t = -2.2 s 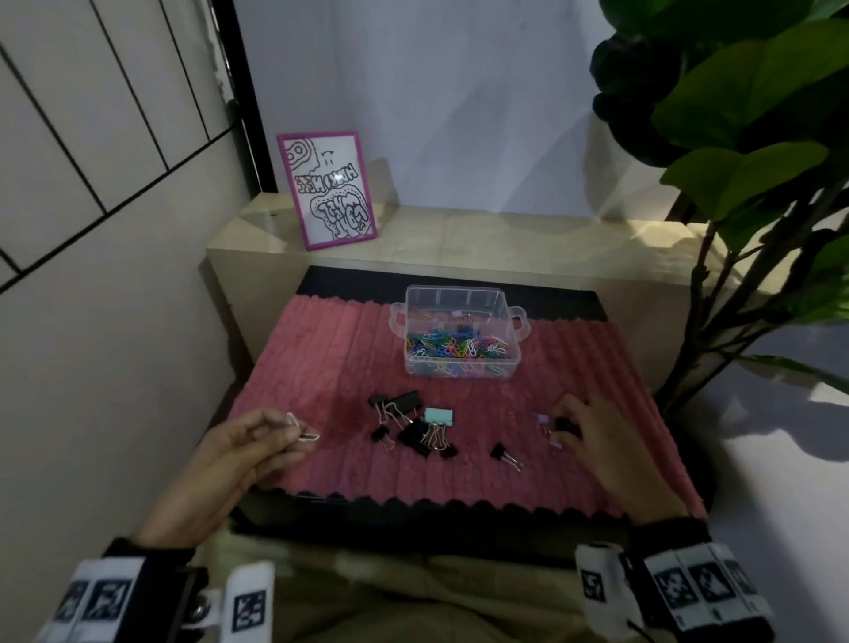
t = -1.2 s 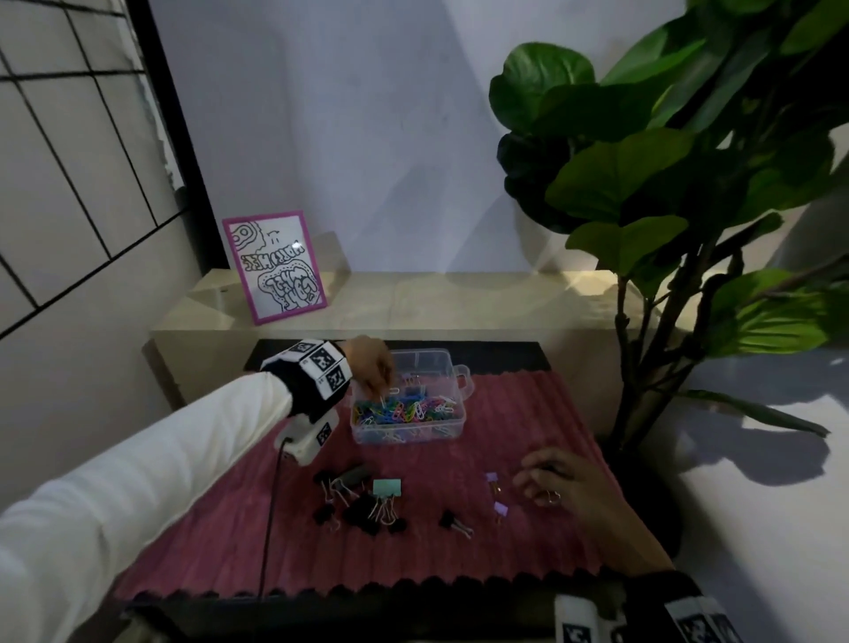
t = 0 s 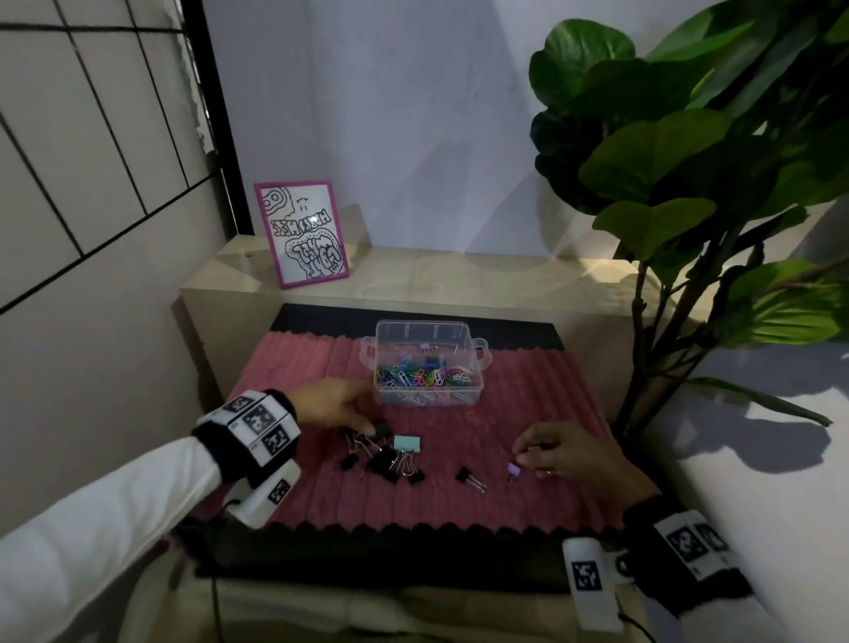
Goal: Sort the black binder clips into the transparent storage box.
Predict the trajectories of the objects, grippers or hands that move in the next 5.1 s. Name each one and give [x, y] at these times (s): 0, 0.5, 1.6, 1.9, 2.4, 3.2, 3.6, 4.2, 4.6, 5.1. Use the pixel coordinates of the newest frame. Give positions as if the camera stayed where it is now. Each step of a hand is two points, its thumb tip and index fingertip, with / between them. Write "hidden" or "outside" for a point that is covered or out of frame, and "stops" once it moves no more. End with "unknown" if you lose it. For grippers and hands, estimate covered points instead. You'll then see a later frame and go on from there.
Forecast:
large black binder clip: [379, 432] [355, 397] [431, 342] stops
large black binder clip: [382, 461] [382, 461] [382, 461] [382, 461] [382, 461] [382, 461] [375, 459] [327, 422] [322, 434] [309, 435]
small black binder clip: [464, 476] [464, 476] [464, 476] [464, 476] [464, 476] [463, 472] [479, 462] [444, 443] [455, 385] hidden
small black binder clip: [347, 433] [347, 433] [347, 433] [347, 433] [347, 433] [346, 437] [342, 437] [334, 438] [324, 457] [312, 451]
small black binder clip: [349, 461] [349, 461] [349, 461] [349, 461] [349, 461] [349, 461] hidden hidden hidden [343, 432]
small purple binder clip: [513, 469] [513, 469] [513, 469] [513, 469] [513, 469] [477, 463] [460, 455] [433, 443] hidden hidden
yellow paper clip: hidden hidden [309, 467] [313, 468] [378, 351] hidden hidden hidden hidden hidden
left hand: [373, 433]/[378, 405] [370, 407]/[368, 392] [297, 408]/[313, 404] [317, 474]/[321, 453] [368, 354]/[376, 349] [346, 457]/[364, 420] [376, 482]/[374, 438] [322, 448]/[348, 423] [345, 405]/[352, 423] [321, 394]/[367, 414]
right hand: [518, 456]/[515, 453] [533, 442]/[524, 447] [444, 334]/[437, 326] [452, 343]/[443, 340] [496, 452]/[496, 442] [455, 489]/[459, 467] [473, 450]/[462, 448] [444, 434]/[421, 432] [439, 373]/[442, 380] [442, 321]/[442, 326]

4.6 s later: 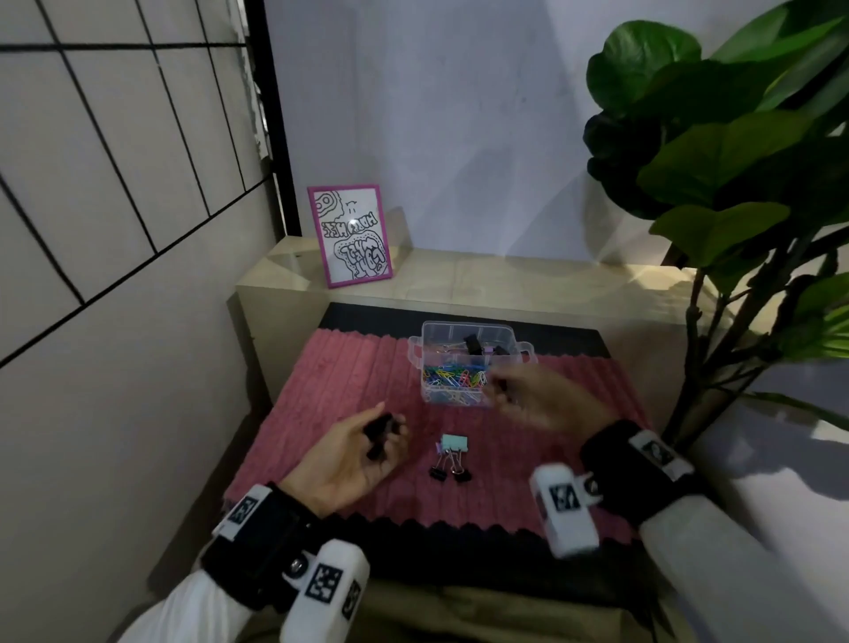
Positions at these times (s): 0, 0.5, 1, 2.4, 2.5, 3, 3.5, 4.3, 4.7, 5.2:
mint green binder clip: [454, 443] [454, 443] [454, 443] [454, 443] [454, 443] [453, 443] [504, 387] [500, 357] [498, 344] [498, 344]
large black binder clip: [378, 428] [366, 429] [417, 432] hidden hidden [446, 327] [439, 345] stops
pair of small black binder clips: [450, 473] [450, 473] [450, 473] [450, 473] [450, 473] [450, 473] [450, 473] [456, 470] [455, 473] [466, 443]
left hand: [400, 401]/[404, 420] [379, 390]/[419, 412] [429, 402]/[460, 414] [453, 341]/[457, 343] [451, 348]/[456, 346] [441, 346]/[468, 321] [423, 311]/[440, 290] [454, 503]/[467, 449] [458, 497]/[454, 475] [454, 463]/[451, 459]
right hand: [486, 375]/[491, 382] [488, 324]/[487, 329] [419, 441]/[433, 428] [661, 408]/[676, 420] [608, 417]/[619, 417] [464, 454]/[446, 423] [495, 385]/[496, 383] [500, 362]/[499, 350] [496, 417]/[496, 417] [455, 452]/[453, 456]

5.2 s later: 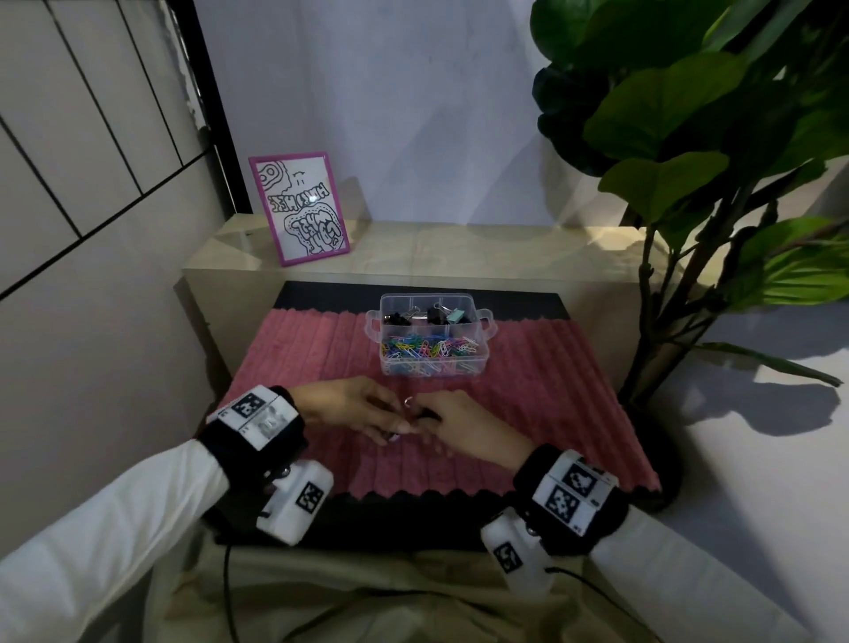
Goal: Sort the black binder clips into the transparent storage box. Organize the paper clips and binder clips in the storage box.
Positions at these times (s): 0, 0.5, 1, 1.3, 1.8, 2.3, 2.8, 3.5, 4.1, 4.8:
transparent storage box: [431, 335] [431, 335] [431, 336] [428, 335] [445, 439] [447, 406] stops
pair of small black binder clips: [424, 412] [510, 380] [541, 391] [562, 398] hidden hidden hidden hidden hidden hidden
left hand: [410, 433]/[409, 429] [416, 297]/[413, 303] [394, 340]/[377, 354] [383, 344]/[381, 342] [380, 448]/[383, 424] [335, 431]/[344, 400] [385, 507]/[380, 453] [381, 416]/[392, 406] [364, 428]/[389, 411] [354, 431]/[389, 407]
right hand: [414, 422]/[412, 427] [508, 366]/[498, 366] [541, 380]/[529, 376] [558, 383]/[547, 381] [486, 380]/[485, 371] [537, 381]/[524, 370] [510, 481]/[519, 450] [479, 439]/[444, 418] [521, 414]/[467, 410] [474, 421]/[423, 410]

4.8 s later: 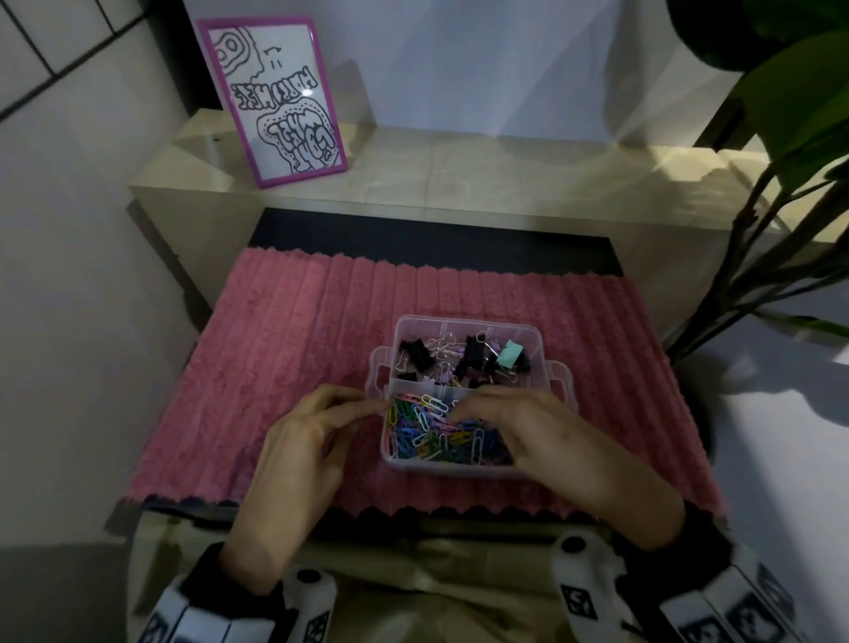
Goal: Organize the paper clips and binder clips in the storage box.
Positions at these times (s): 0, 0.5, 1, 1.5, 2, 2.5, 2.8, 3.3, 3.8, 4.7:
left hand: [348, 427]/[394, 402] [358, 434]/[398, 404] [404, 458]/[407, 414] [388, 425]/[362, 385] [386, 402]/[386, 361] [392, 410]/[388, 402] [393, 411]/[390, 399] [394, 413]/[389, 400] [398, 371]/[397, 335] [390, 371]/[384, 364]
right hand: [505, 427]/[438, 409] [493, 423]/[433, 398] [444, 450]/[392, 405] [563, 374]/[531, 362] [544, 352]/[510, 336] [534, 380]/[512, 350] [527, 405]/[510, 386] [521, 378]/[507, 375] [519, 407]/[491, 406] [499, 374]/[470, 326]

